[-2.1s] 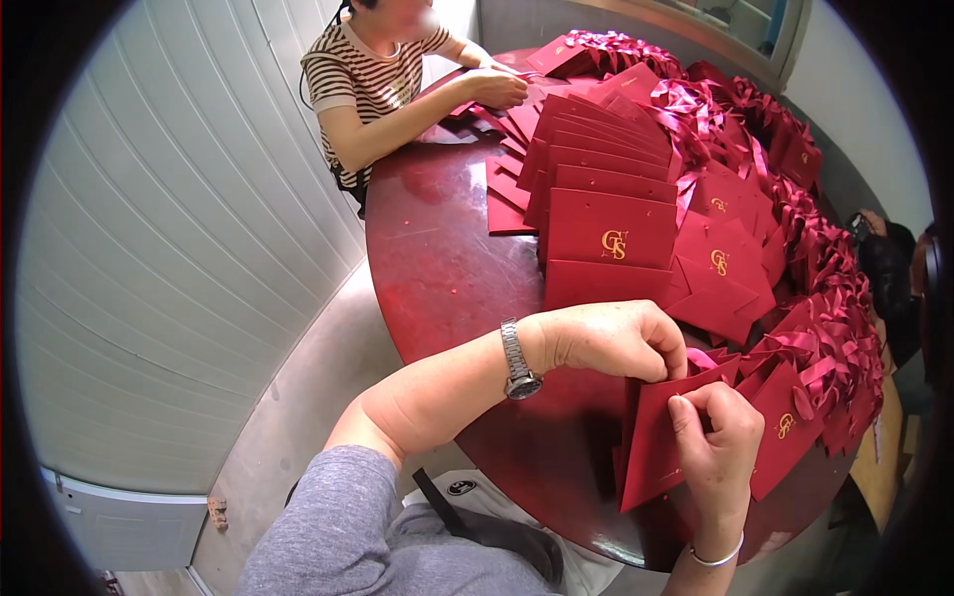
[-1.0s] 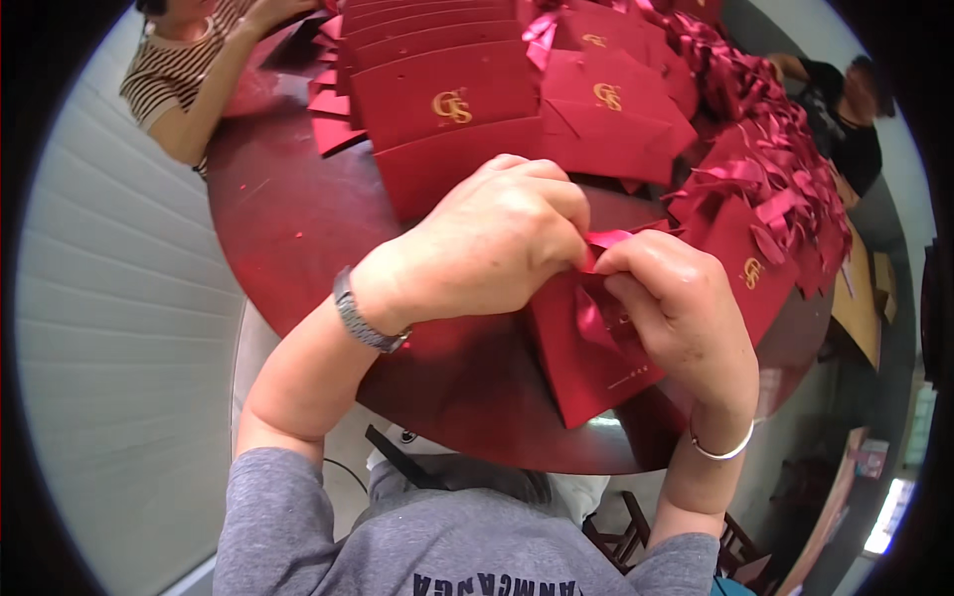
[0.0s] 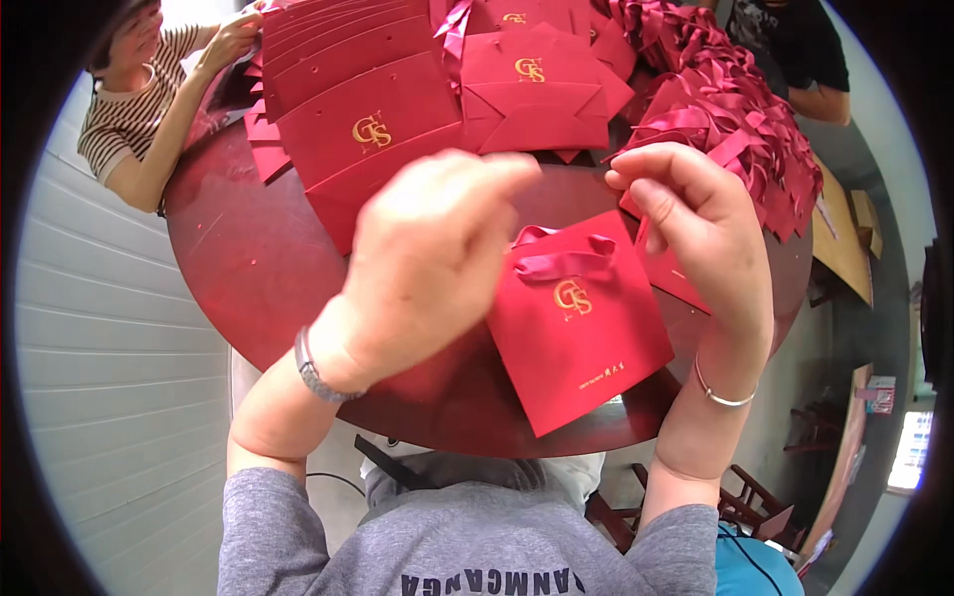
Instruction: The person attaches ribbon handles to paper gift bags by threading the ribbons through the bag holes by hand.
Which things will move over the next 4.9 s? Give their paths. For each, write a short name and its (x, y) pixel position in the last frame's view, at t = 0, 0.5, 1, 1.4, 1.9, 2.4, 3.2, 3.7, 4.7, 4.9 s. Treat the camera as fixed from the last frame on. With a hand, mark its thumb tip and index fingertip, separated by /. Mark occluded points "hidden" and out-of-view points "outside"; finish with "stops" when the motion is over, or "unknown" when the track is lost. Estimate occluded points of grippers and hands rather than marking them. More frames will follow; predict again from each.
red paper gift bag: (578, 325) (588, 353) (579, 386) (573, 376) (565, 359) (550, 346) (528, 346) (510, 365) (524, 359) (537, 349)
pink satin ribbon: (563, 265) (602, 273) (592, 328) (566, 257) (555, 237) (535, 242) (503, 241) (490, 262) (546, 220) (552, 227)
left hand: (490, 207)/(527, 163) (565, 269)/(563, 245) (547, 321)/(567, 299) (535, 306)/(571, 279) (527, 289)/(550, 244) (512, 248)/(536, 196) (479, 234)/(492, 231) (456, 198)/(497, 173) (546, 284)/(551, 247) (535, 273)/(545, 229)
right hand: (632, 192)/(610, 176) (603, 198)/(595, 197) (560, 261)/(544, 250) (556, 217)/(547, 208) (594, 211)/(584, 198) (567, 274)/(554, 233) (535, 289)/(527, 250) (546, 329)/(531, 273) (576, 258)/(576, 238) (577, 242)/(567, 216)

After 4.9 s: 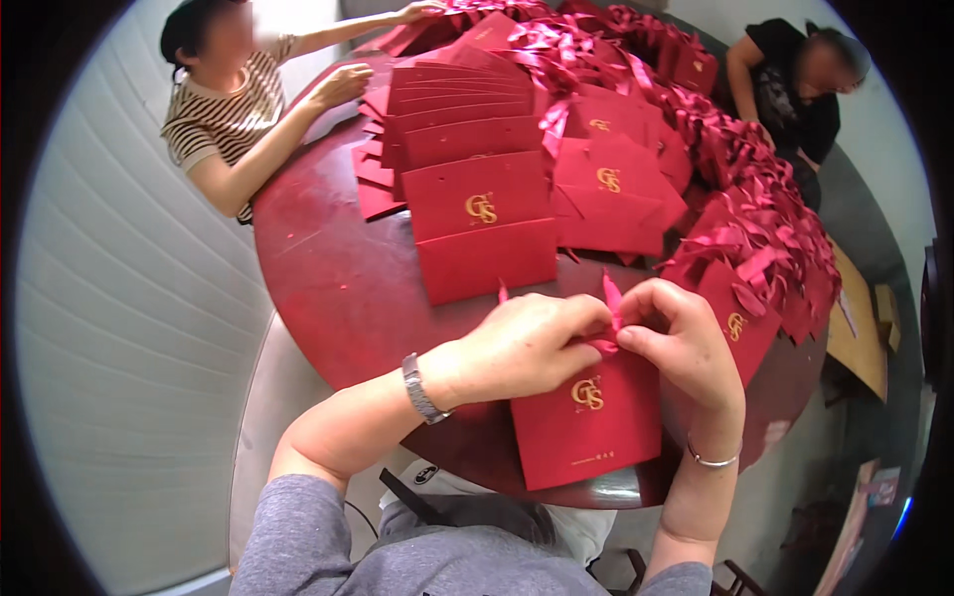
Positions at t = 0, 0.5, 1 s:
red paper gift bag: (587, 411) (592, 371) (673, 301)
pink satin ribbon: (610, 320) (599, 301) (671, 255)
left hand: (589, 354)/(602, 321) (580, 315)/(590, 282) (521, 226)/(533, 207)
right hand: (625, 335)/(621, 313) (630, 320)/(622, 291) (667, 330)/(690, 293)

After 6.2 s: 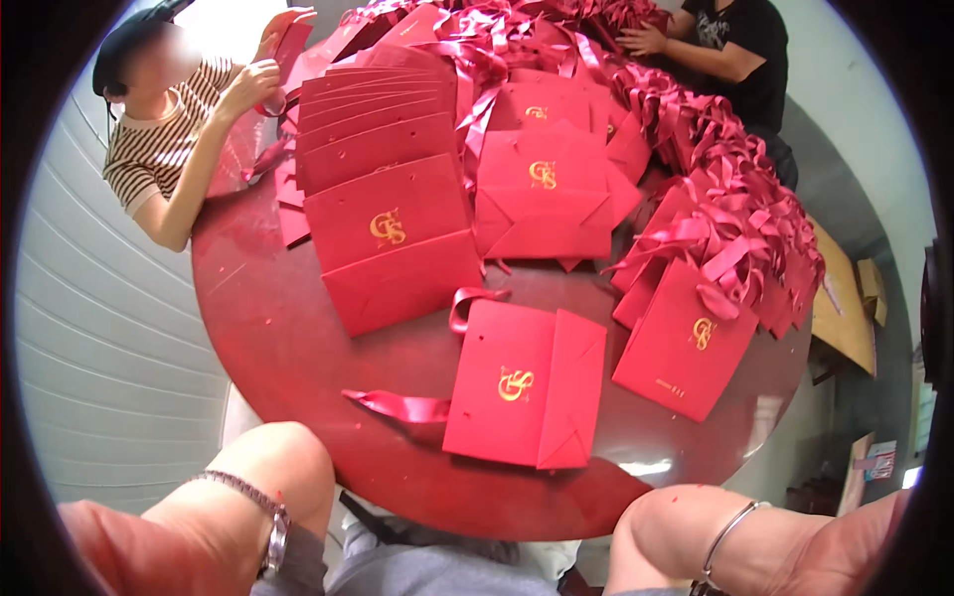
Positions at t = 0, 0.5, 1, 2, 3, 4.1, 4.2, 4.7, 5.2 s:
pink satin ribbon: hidden hidden hidden (499, 86) (659, 267) (595, 300) (603, 309) (562, 306) (560, 317)
pink satin ribbon: (405, 405) (405, 405) (405, 405) (405, 405) (405, 405) (405, 405) (405, 405) (405, 405) (440, 355)

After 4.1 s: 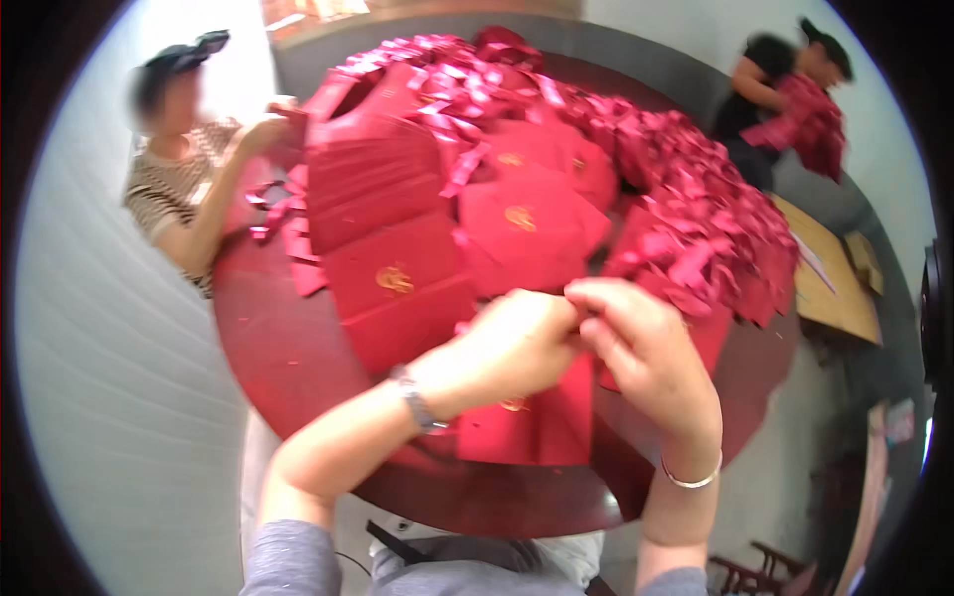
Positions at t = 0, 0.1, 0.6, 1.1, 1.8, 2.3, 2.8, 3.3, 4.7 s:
red paper gift bag: (525, 417) (525, 417) (525, 417) (533, 391) (514, 416) (545, 407) (544, 418) (540, 440) (544, 369)
pink satin ribbon: (578, 310) (586, 317) (552, 319) (551, 330) (535, 341) (557, 350) (574, 338) (598, 422) (612, 375)
pink satin ribbon: (435, 427) (435, 427) (435, 427) (459, 372) (493, 294) (445, 429) (453, 425) (462, 416) (543, 295)
left hand: (574, 341)/(568, 330) (578, 335)/(577, 326) (480, 373)/(462, 363) (518, 338)/(525, 319) (508, 358)/(516, 343) (530, 344)/(544, 344) (537, 349)/(548, 341) (516, 350)/(522, 347) (491, 337)/(485, 319)
right hand: (625, 309)/(620, 274) (585, 324)/(572, 297) (565, 326)/(558, 317) (560, 336)/(559, 329) (545, 348)/(556, 354) (565, 346)/(569, 345) (555, 353)/(543, 311) (565, 368)/(574, 360) (671, 379)/(667, 363)

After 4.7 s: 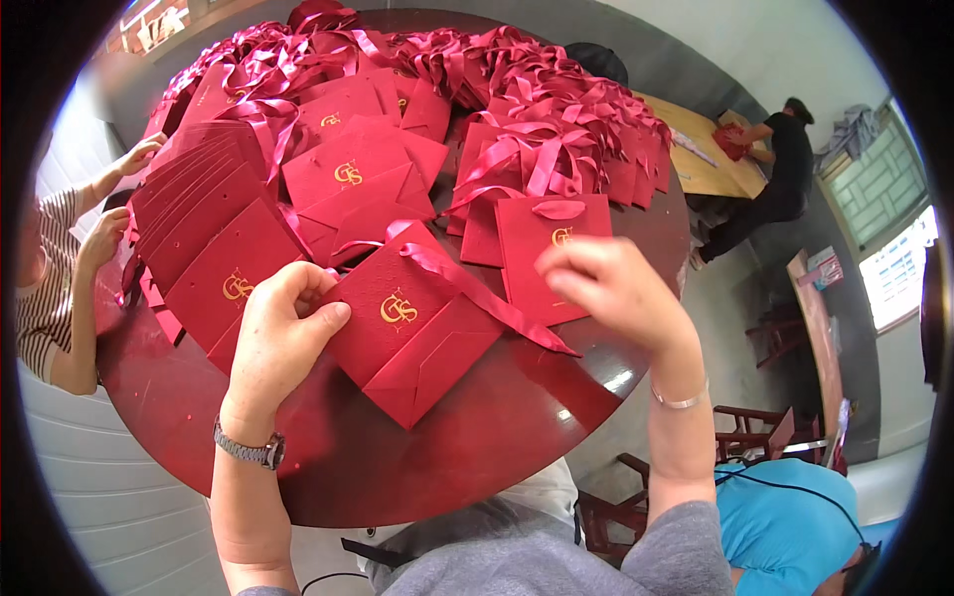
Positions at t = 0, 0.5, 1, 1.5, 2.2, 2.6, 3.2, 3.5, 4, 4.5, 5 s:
red paper gift bag: (408, 322) (417, 325) (418, 325) (413, 326) (399, 347) (399, 351) (404, 353) (416, 347) (430, 364) (408, 339) (419, 385)
pink satin ribbon: (489, 301) (525, 287) (487, 317) (434, 280) (409, 266) (456, 342) (462, 351) (374, 296) (357, 305) (307, 306) (376, 323)
pink satin ribbon: (373, 243) (383, 245) (383, 247) (380, 246) (380, 243) (377, 238) (375, 241) (376, 234) (391, 260) (357, 257) (404, 264)
left hand: (345, 309)/(333, 293) (351, 310)/(345, 295) (355, 305)/(348, 290) (350, 302)/(353, 283) (352, 311)/(362, 293) (349, 310)/(357, 290) (353, 321)/(364, 300) (350, 320)/(357, 299) (340, 316)/(355, 309) (307, 335)/(321, 327) (368, 339)/(371, 327)
right hand: (554, 283)/(544, 268) (636, 323)/(636, 312) (579, 443)/(577, 424) (471, 367)/(446, 353) (392, 316)/(396, 306) (385, 315)/(403, 327) (398, 312)/(417, 320) (383, 301)/(403, 305) (376, 326)/(393, 305) (343, 346)/(360, 319) (391, 357)/(406, 334)

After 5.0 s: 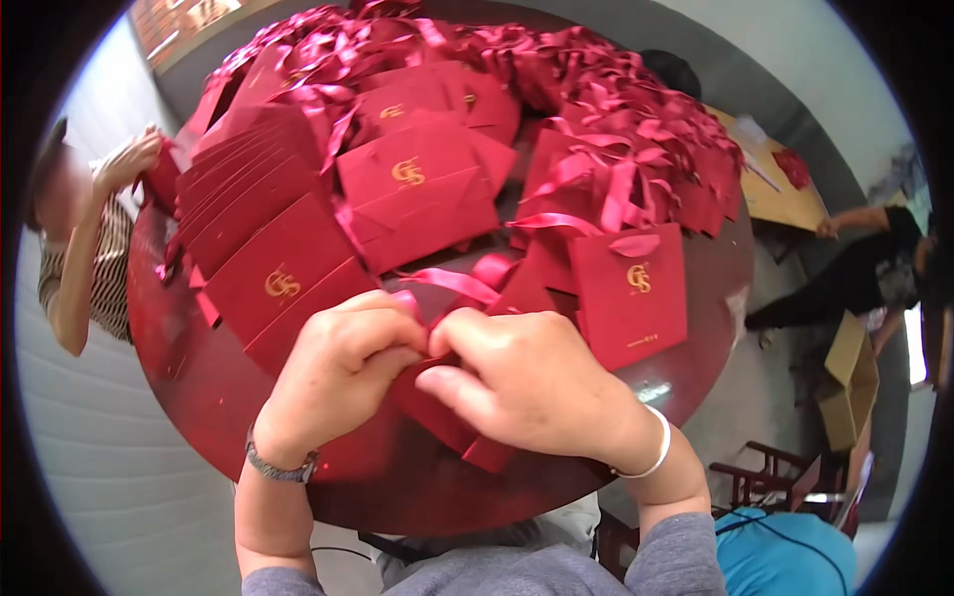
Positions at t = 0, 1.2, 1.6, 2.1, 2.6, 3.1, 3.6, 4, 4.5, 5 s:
red paper gift bag: (462, 410) (445, 406) (438, 437) (456, 459) (472, 456) (500, 479) (482, 468) (476, 467) (447, 420) (454, 414)
pink satin ribbon: (423, 335) (443, 392) (443, 439) (412, 384) (479, 413) (500, 465) (489, 373) (488, 365) (448, 315) (460, 311)
pink satin ribbon: (459, 280) (418, 306) (399, 323) (375, 344) (353, 365) (385, 383) (358, 376) (357, 372) (313, 363) (326, 360)
left hand: (413, 355)/(418, 343) (339, 287)/(340, 284) (381, 311)/(384, 307) (336, 273)/(335, 260) (449, 399)/(451, 385) (472, 439)/(486, 432) (460, 417)/(483, 402) (476, 433)/(480, 415) (436, 340)/(433, 332) (450, 334)/(446, 326)
right hand: (436, 378)/(455, 354) (483, 328)/(457, 317) (445, 382)/(439, 371) (461, 411)/(451, 405) (479, 326)/(470, 317) (455, 398)/(432, 376) (479, 311)/(469, 288) (478, 306)/(474, 283) (498, 283)/(481, 300) (479, 318)/(473, 306)

